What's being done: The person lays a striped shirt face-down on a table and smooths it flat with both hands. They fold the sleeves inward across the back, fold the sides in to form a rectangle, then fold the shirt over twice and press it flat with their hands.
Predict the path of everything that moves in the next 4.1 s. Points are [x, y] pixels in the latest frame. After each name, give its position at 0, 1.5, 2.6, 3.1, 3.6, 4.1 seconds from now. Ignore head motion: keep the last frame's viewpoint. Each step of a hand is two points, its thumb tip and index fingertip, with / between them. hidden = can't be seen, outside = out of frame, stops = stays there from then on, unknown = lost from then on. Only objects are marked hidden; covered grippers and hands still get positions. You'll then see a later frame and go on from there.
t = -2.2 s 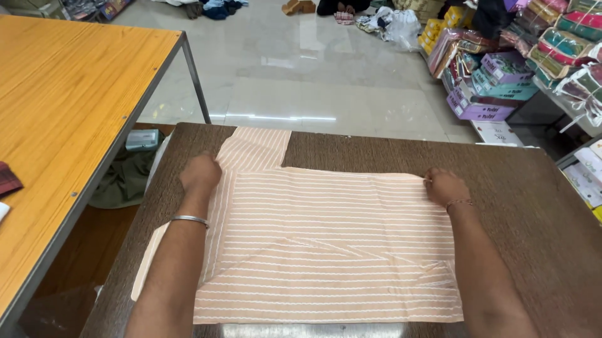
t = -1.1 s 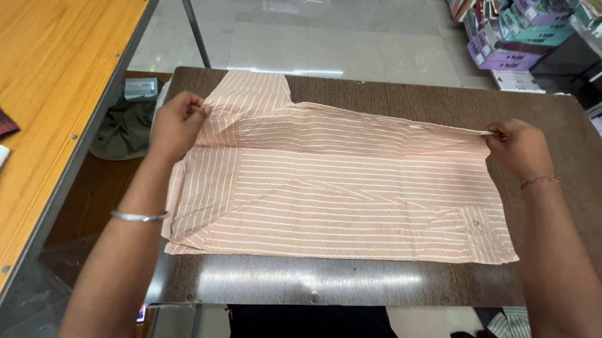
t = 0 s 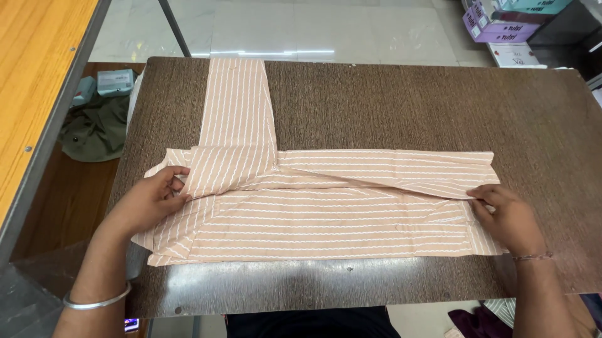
peach and white striped shirt: [325, 203] [324, 198] [324, 187] [325, 178] stops
left hand: [187, 199]/[188, 175] [192, 157]/[192, 139] [192, 151]/[193, 132] [194, 143]/[194, 127] stops
right hand: [473, 203]/[471, 193] [400, 172]/[406, 144] [450, 176]/[461, 155] [447, 163]/[457, 143] stops

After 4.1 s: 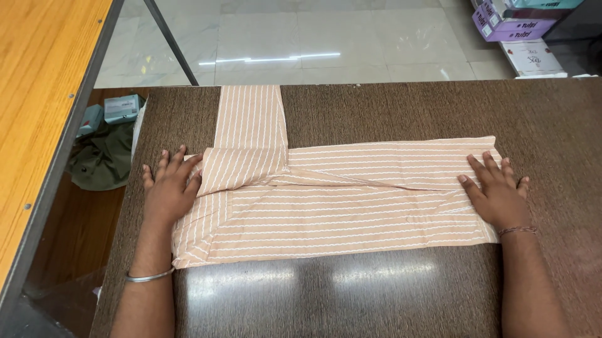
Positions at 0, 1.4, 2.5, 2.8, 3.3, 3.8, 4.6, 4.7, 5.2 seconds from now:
left hand: [199, 174]/[199, 156] [201, 178]/[200, 160] [241, 116]/[218, 112] [235, 116]/[228, 116] [208, 129]/[205, 127] [215, 246]/[211, 234] [247, 141]/[217, 138] [248, 142]/[217, 138] [227, 125]/[221, 124]

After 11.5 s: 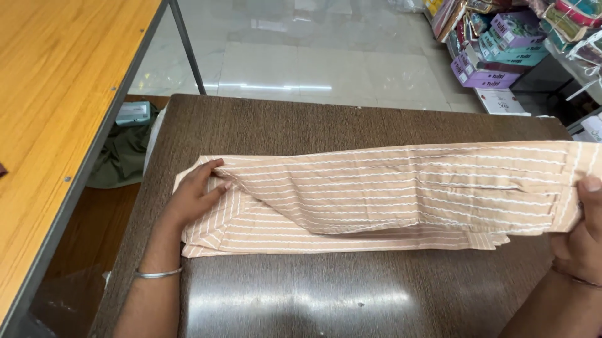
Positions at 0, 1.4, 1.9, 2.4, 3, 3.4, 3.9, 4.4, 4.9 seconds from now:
peach and white striped shirt: [339, 199] [338, 202] [337, 202] [336, 199] [337, 195] [333, 193] [336, 186] stops
left hand: [228, 186]/[220, 160] [230, 190]/[230, 165] [230, 190]/[230, 166] [296, 208]/[293, 174] [315, 211]/[309, 176] [313, 207]/[306, 174] [312, 199]/[306, 167] [305, 196]/[297, 163] [305, 195]/[303, 163]
right hand: [586, 182]/[560, 172] [474, 176]/[485, 171] [469, 181]/[483, 171] [410, 179]/[424, 159] [379, 191]/[384, 167] [377, 190]/[382, 166] [385, 179]/[390, 157] [418, 171]/[427, 154] [404, 168]/[427, 146]

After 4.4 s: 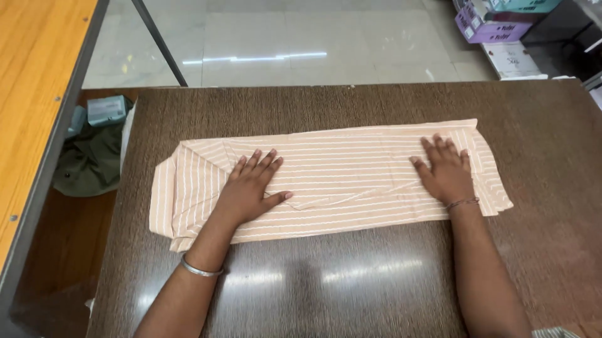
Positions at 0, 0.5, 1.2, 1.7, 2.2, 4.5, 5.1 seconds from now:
left hand: [290, 198]/[279, 161] [289, 196]/[286, 161] [284, 195]/[276, 160] [271, 190]/[249, 153] [240, 170]/[214, 142] [235, 173]/[203, 150] [231, 168]/[198, 147]
right hand: [413, 161]/[424, 141] [397, 159]/[422, 133] [392, 167]/[396, 144] [412, 163]/[421, 143] [439, 161]/[456, 143] [440, 160]/[448, 148] [436, 156]/[452, 138]

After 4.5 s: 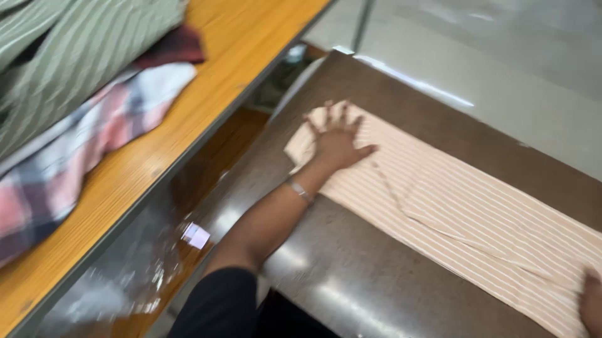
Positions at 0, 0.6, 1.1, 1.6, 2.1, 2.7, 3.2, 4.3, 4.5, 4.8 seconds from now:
left hand: [374, 148]/[358, 116] [372, 143]/[355, 112] [407, 186]/[417, 158] [404, 186]/[408, 154] stops
right hand: [585, 266]/outside [590, 257]/outside [551, 251]/[576, 237] stops

